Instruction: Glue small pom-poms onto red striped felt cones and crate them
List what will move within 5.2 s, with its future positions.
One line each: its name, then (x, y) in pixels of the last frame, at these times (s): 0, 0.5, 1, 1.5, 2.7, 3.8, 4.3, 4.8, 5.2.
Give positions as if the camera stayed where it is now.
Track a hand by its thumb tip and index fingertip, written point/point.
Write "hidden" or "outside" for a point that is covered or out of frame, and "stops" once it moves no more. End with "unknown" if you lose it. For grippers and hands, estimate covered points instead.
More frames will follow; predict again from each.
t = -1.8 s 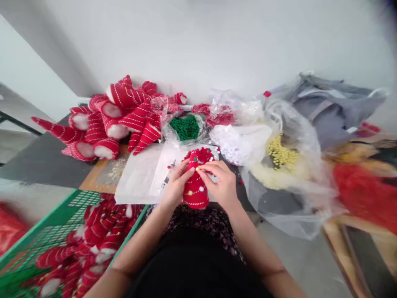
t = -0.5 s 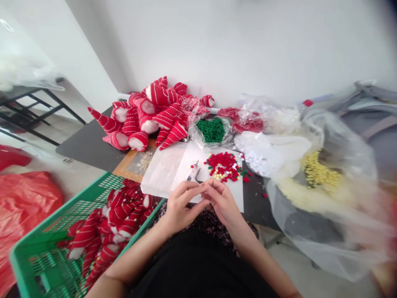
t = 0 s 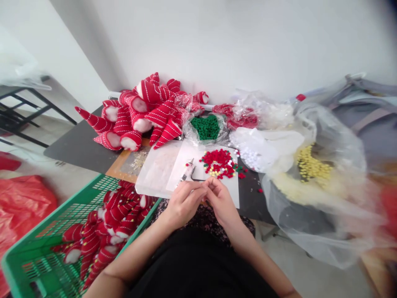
left hand: (203, 193)/(209, 191) (194, 183)/(198, 182) (199, 185)/(200, 179) (199, 185)/(202, 186) (198, 181)/(202, 183) (214, 193)/(219, 193) (213, 194)/(220, 191) (215, 202)/(224, 201) (214, 199)/(220, 200)
right hand: (201, 183)/(204, 191) (205, 183)/(206, 187) (216, 179)/(209, 182) (217, 181)/(211, 182) (222, 186)/(203, 183) (216, 191)/(205, 184) (212, 192)/(213, 178) (210, 198)/(219, 177) (210, 196)/(219, 177)

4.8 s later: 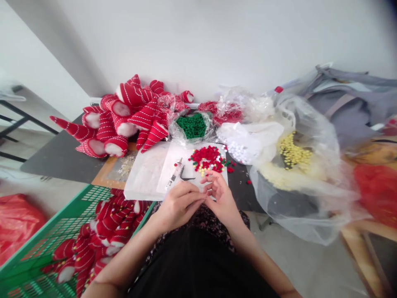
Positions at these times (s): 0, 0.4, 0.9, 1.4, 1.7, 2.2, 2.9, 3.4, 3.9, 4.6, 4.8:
white hot glue gun: (176, 175) (176, 175) (176, 175) (176, 175) (176, 175) (176, 175) (176, 175) (176, 175) (176, 175) (222, 165) (251, 166)
left hand: (202, 199)/(209, 197) (200, 196)/(206, 197) (201, 207)/(188, 215) (205, 190)/(206, 184) (198, 189)/(205, 188) (202, 188)/(202, 185) (193, 183)/(195, 189) (179, 181)/(180, 188) (181, 175)/(179, 190) (155, 160)/(156, 157) (152, 148)/(148, 139)
right hand: (197, 196)/(204, 174) (197, 194)/(205, 174) (216, 178)/(211, 174) (213, 181)/(208, 174) (211, 182)/(205, 176) (211, 185)/(206, 187) (205, 189)/(195, 185) (213, 185)/(202, 187) (193, 191)/(195, 193) (213, 181)/(214, 173) (236, 173)/(236, 171)

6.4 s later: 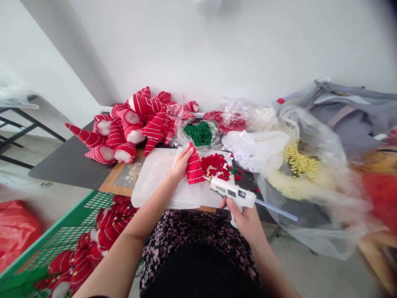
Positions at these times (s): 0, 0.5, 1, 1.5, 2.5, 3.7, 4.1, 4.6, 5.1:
white hot glue gun: (233, 195) (220, 193) (226, 194) (220, 188) (225, 186) (222, 193) (216, 187) (229, 183) (226, 182)
left hand: (195, 148)/(196, 150) (196, 148)/(197, 151) (194, 146)/(196, 149) (196, 148)/(199, 149) (192, 146)/(199, 149) (198, 151)/(200, 151) (201, 155)/(204, 152) (197, 152)/(203, 149) (196, 152)/(203, 149)
right hand: (227, 197)/(223, 208) (217, 198)/(219, 212) (221, 199)/(222, 200) (215, 194)/(216, 200) (221, 190)/(220, 200) (217, 197)/(218, 198) (212, 192)/(214, 193) (223, 188)/(222, 192) (221, 187)/(219, 194)

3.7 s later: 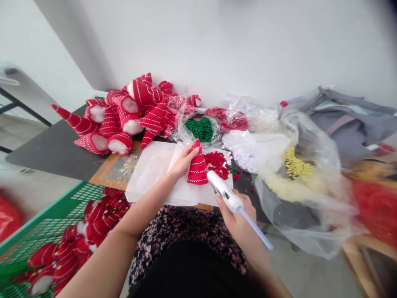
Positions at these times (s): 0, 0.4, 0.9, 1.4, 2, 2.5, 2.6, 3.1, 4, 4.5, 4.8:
red striped felt cone: (198, 166) (199, 169) (197, 167) (197, 169) (197, 170) (197, 169) (198, 170) (198, 170) (191, 161) stops
white hot glue gun: (225, 193) (219, 186) (232, 183) (229, 181) (224, 180) (227, 178) (226, 176) (226, 174) (232, 189) stops
left hand: (200, 148)/(201, 148) (202, 151)/(205, 149) (199, 148)/(204, 146) (198, 149)/(205, 146) (200, 151)/(206, 148) (200, 150)/(206, 148) (201, 151)/(207, 148) (202, 152)/(207, 149) (188, 141)/(192, 139) (191, 142)/(194, 141) (192, 143)/(195, 142)
right hand: (219, 197)/(218, 197) (214, 191)/(214, 192) (224, 188)/(221, 191) (222, 186)/(219, 193) (214, 184)/(216, 181) (217, 182)/(220, 179) (217, 182)/(220, 177) (218, 179)/(219, 176) (217, 176)/(213, 176) (222, 168)/(216, 169) (220, 165)/(218, 166)

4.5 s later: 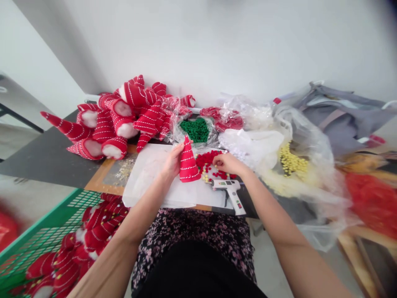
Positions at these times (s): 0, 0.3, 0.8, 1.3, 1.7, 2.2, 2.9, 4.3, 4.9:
small yellow pom-pom: hidden hidden (205, 160) (198, 167) (200, 168) (201, 169) (199, 168) hidden hidden
small yellow pom-pom: hidden hidden hidden hidden hidden (203, 150) (192, 153) hidden (192, 152)
left hand: (186, 144)/(190, 143) (187, 144)/(191, 143) (187, 145)/(193, 143) (188, 145)/(193, 144) (193, 148)/(192, 147) (191, 148)/(193, 147) (190, 147)/(191, 145) (193, 149)/(193, 148) (190, 147)/(190, 146)
right hand: (219, 167)/(213, 169) (217, 165)/(215, 165) (205, 162)/(206, 160) (200, 163)/(199, 164) (185, 172)/(183, 178) (203, 148)/(202, 149) (207, 150)/(203, 150) (189, 163)/(185, 166) (191, 177)/(192, 182)

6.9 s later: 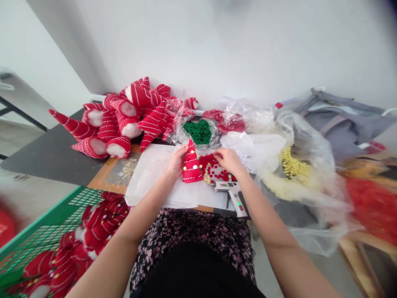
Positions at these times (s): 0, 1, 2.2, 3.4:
small green pom-pom: hidden (200, 142) (194, 150) (195, 151)
small green pom-pom: hidden hidden (202, 150) (200, 160)
right hand: (215, 157)/(211, 157) (201, 144)/(200, 141) (206, 151)/(201, 152) (204, 152)/(201, 154)

